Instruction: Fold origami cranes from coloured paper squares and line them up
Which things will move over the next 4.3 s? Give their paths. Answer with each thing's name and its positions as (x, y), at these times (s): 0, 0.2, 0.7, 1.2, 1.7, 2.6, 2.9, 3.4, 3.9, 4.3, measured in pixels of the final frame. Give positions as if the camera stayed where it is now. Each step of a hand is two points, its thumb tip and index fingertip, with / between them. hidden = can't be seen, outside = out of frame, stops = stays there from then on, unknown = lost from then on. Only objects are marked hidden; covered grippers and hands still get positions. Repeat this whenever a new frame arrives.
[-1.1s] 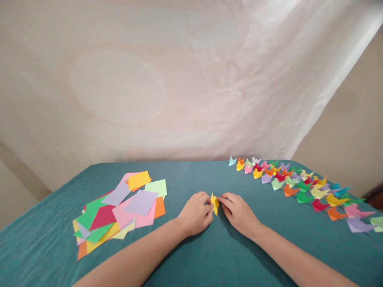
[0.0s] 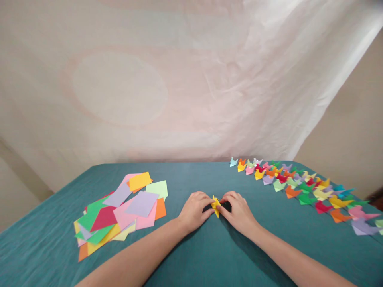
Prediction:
left hand: (214, 211)/(217, 204) (215, 211)/(217, 203) (213, 210)/(213, 190) (216, 205)/(217, 198) (216, 207)/(219, 209) (214, 212)/(215, 212) (214, 212)/(215, 212) (215, 207)/(214, 211) (215, 209)/(212, 207) (214, 216)/(219, 213)
right hand: (219, 206)/(221, 205) (219, 207)/(221, 206) (218, 208)/(217, 206) (221, 205)/(220, 208) (225, 210)/(219, 209) (221, 212)/(220, 215) (222, 212)/(219, 214) (220, 208)/(221, 213) stops

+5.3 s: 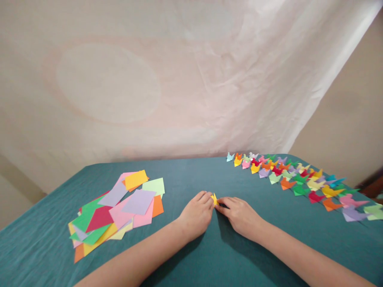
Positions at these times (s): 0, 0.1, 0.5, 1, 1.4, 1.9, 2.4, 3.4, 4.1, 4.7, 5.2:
left hand: (213, 213)/(215, 205) (212, 213)/(215, 205) (211, 213)/(216, 205) (207, 214)/(212, 205) (209, 213)/(212, 206) (209, 212)/(211, 206) (208, 209)/(210, 210) (213, 210)/(214, 204) (209, 206)/(211, 206) (210, 207)/(214, 202) (221, 201)/(222, 204)
right hand: (223, 212)/(215, 210) (223, 211)/(216, 210) (226, 209)/(215, 211) (226, 210)/(216, 211) (224, 208)/(213, 206) (220, 207)/(214, 204) (224, 201)/(215, 199) (219, 205)/(217, 206) (214, 208)/(214, 206) (218, 200)/(216, 204) (224, 198)/(223, 201)

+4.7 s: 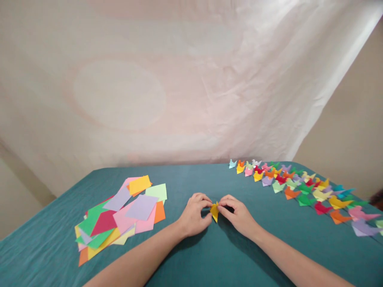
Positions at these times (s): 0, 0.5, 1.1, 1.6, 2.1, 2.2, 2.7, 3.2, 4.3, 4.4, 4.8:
yellow origami paper crane: (215, 211) (223, 210) (221, 211) (220, 209) stops
left hand: (211, 214)/(216, 209) (222, 209)/(224, 212) (217, 211)/(219, 214) (216, 210)/(218, 204) (218, 214)/(218, 213) (219, 212)/(218, 213) (217, 210)/(217, 212) (219, 212)/(217, 212) (220, 225)/(221, 217) (220, 225)/(221, 217) (225, 231)/(221, 215)
right hand: (220, 207)/(218, 211) (226, 206)/(224, 209) (230, 213)/(226, 208) (224, 213)/(223, 216) (222, 211)/(222, 215) (222, 211)/(223, 215) (222, 211)/(222, 215) (222, 209)/(223, 213) (221, 210)/(223, 213) (221, 210)/(223, 213) (223, 210)/(223, 209)

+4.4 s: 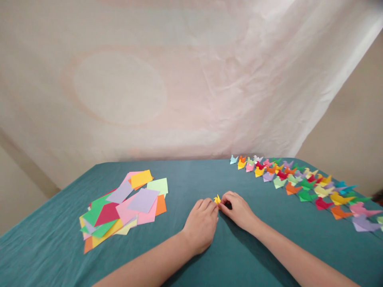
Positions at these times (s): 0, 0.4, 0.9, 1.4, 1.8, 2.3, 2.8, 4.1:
left hand: (219, 217)/(220, 210) (224, 223)/(221, 209) (222, 222)/(220, 208) (218, 218)/(217, 209) (221, 219)/(221, 208) (220, 220)/(220, 207) (220, 220)/(218, 208) (212, 209)/(218, 207)
right hand: (221, 204)/(222, 207) (222, 203)/(223, 203) (227, 213)/(219, 209) (229, 213)/(220, 211) (230, 213)/(221, 211) (227, 212)/(220, 207) (224, 208)/(219, 206) (230, 204)/(225, 202)

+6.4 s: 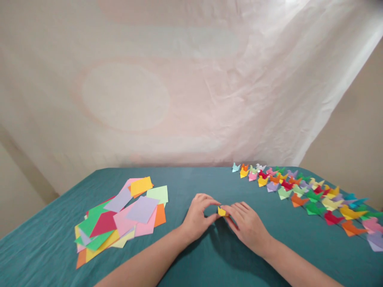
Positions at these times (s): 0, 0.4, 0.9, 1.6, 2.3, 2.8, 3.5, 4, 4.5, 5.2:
left hand: (220, 216)/(221, 207) (219, 221)/(221, 219) (220, 217)/(220, 218) (218, 222)/(226, 219) (223, 224)/(225, 221) stops
right hand: (228, 217)/(220, 211) (228, 219)/(221, 210) (227, 216)/(223, 210) (226, 216)/(224, 211) (227, 215)/(225, 211) (226, 215)/(225, 210) (234, 227)/(223, 220) (234, 226)/(222, 219) (235, 227)/(225, 225) (232, 225)/(228, 224)

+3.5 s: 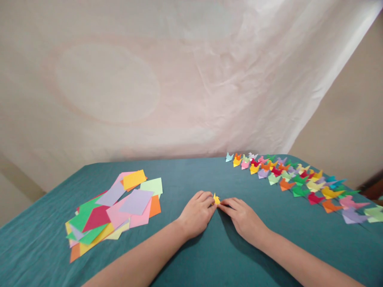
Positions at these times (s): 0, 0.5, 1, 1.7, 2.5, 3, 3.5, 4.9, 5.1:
yellow origami paper crane: (217, 200) (217, 200) (217, 200) (217, 200) (217, 201) (217, 201) (217, 203) (217, 209) (217, 209)
left hand: (216, 211)/(218, 208) (217, 211)/(219, 208) (217, 211)/(219, 207) (214, 211)/(217, 206) (213, 212)/(216, 212) (208, 200)/(211, 198) (213, 206)/(214, 202) (216, 208)/(218, 208) (216, 207)/(216, 209)
right hand: (227, 212)/(216, 207) (226, 211)/(215, 206) (227, 212)/(218, 211) (225, 211)/(221, 210) (223, 210)/(218, 210) (222, 202)/(222, 198) (223, 198)/(221, 200) (218, 208)/(216, 209) (216, 207)/(215, 211)

